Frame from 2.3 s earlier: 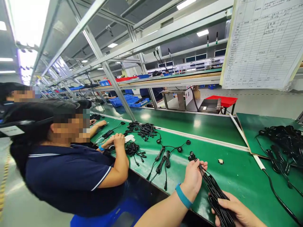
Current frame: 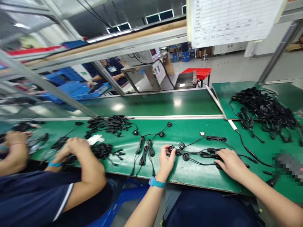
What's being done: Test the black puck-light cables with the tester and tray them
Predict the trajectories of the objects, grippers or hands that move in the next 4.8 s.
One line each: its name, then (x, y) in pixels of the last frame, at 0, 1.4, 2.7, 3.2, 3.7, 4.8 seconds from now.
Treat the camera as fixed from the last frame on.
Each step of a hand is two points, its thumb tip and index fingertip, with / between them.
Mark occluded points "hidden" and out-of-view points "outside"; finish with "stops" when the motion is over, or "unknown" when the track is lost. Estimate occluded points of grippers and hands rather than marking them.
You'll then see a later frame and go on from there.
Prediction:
black puck-light cable: (216, 139) (216, 139) (216, 139) (210, 136) (213, 136) (213, 136)
black puck-light cable: (210, 152) (218, 151) (216, 150) stops
black puck-light cable: (212, 156) (226, 166) (225, 164) (219, 158) stops
small white square piece: (202, 134) (202, 134) (202, 134) (202, 134) (203, 131) (178, 156)
left hand: (174, 149)/(171, 147) (180, 151)/(178, 144) (184, 163)/(184, 158) (180, 154)/(178, 159) (183, 157)/(180, 155) (181, 161)/(180, 155)
right hand: (216, 159)/(216, 157) (223, 155)/(221, 150) (232, 163)/(232, 166) (215, 140)/(215, 139) (202, 128)/(204, 131) (180, 157)/(176, 158)

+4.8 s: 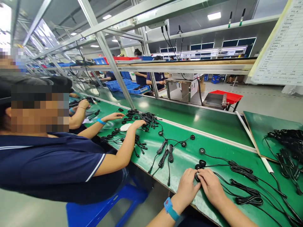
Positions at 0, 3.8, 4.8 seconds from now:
left hand: (198, 182)/(200, 175) (208, 185)/(199, 175) (204, 183)/(200, 176)
right hand: (201, 177)/(197, 176) outside outside

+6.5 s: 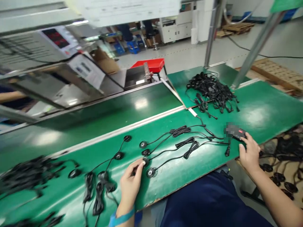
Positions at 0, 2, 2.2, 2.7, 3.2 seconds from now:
left hand: (143, 164)/(143, 162) (217, 157)/(214, 157) (215, 154)/(209, 150) (213, 144)/(208, 143) (210, 145)/(214, 140)

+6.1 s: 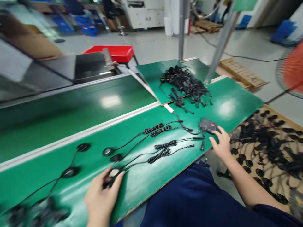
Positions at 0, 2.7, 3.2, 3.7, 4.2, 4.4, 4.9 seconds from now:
black puck-light cable: (166, 145) (166, 145) (166, 145) (162, 147) (157, 148) stops
small white square piece: (114, 173) (109, 158) (115, 157) (118, 152) stops
left hand: (123, 170)/(113, 166) (113, 158)/(114, 159) (118, 157)/(113, 158) (188, 147)/(188, 140) (189, 137)/(189, 135) (188, 131)/(189, 130) (195, 136)/(193, 136)
right hand: (212, 138)/(214, 133) (214, 136)/(213, 130) (214, 138)/(218, 130) (198, 139)/(195, 138) (200, 137)/(197, 136) stops

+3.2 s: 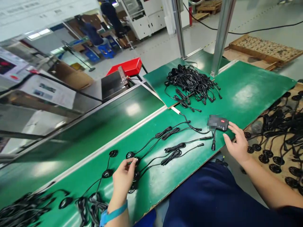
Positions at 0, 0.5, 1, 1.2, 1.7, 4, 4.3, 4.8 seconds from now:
black puck-light cable: (175, 148) (172, 149) stops
left hand: (137, 160)/(135, 161) (197, 148)/(197, 141) (197, 137)/(197, 135) (196, 131)/(198, 129) (204, 135)/(203, 135) (208, 138)/(203, 139) (206, 135)/(207, 135) (200, 135)/(203, 136)
right hand: (225, 135)/(229, 127) (207, 139)/(204, 138) (210, 136)/(206, 135) (210, 134)/(207, 134) (211, 136)/(207, 134) (212, 139)/(209, 135) (213, 135)/(210, 134) (211, 135)/(208, 134)

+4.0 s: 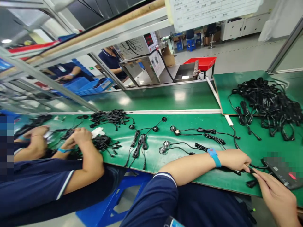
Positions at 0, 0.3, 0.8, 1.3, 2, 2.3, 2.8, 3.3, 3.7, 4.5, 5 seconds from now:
black puck-light cable: (211, 135) (211, 136) (212, 138) (211, 138) (217, 140) (214, 140) (213, 140) (212, 140) (212, 139) stops
left hand: (253, 173)/(245, 169) (253, 169)/(252, 169) (248, 163)/(249, 166) (248, 168)/(250, 169) (237, 170)/(242, 174) (227, 173)/(233, 176) (217, 182)/(223, 183) (215, 178)/(220, 178) (236, 168)/(240, 171) (244, 167)/(244, 169) (245, 169)/(246, 172)
right hand: (258, 178)/(255, 172) (260, 176)/(256, 172) (262, 174)/(257, 169) (261, 175)/(256, 170) (257, 173)/(254, 169) (251, 185)/(260, 176) (224, 184)/(225, 189) (223, 183)/(222, 180) (252, 176)/(251, 177) (254, 173)/(249, 170) (252, 173)/(246, 172)

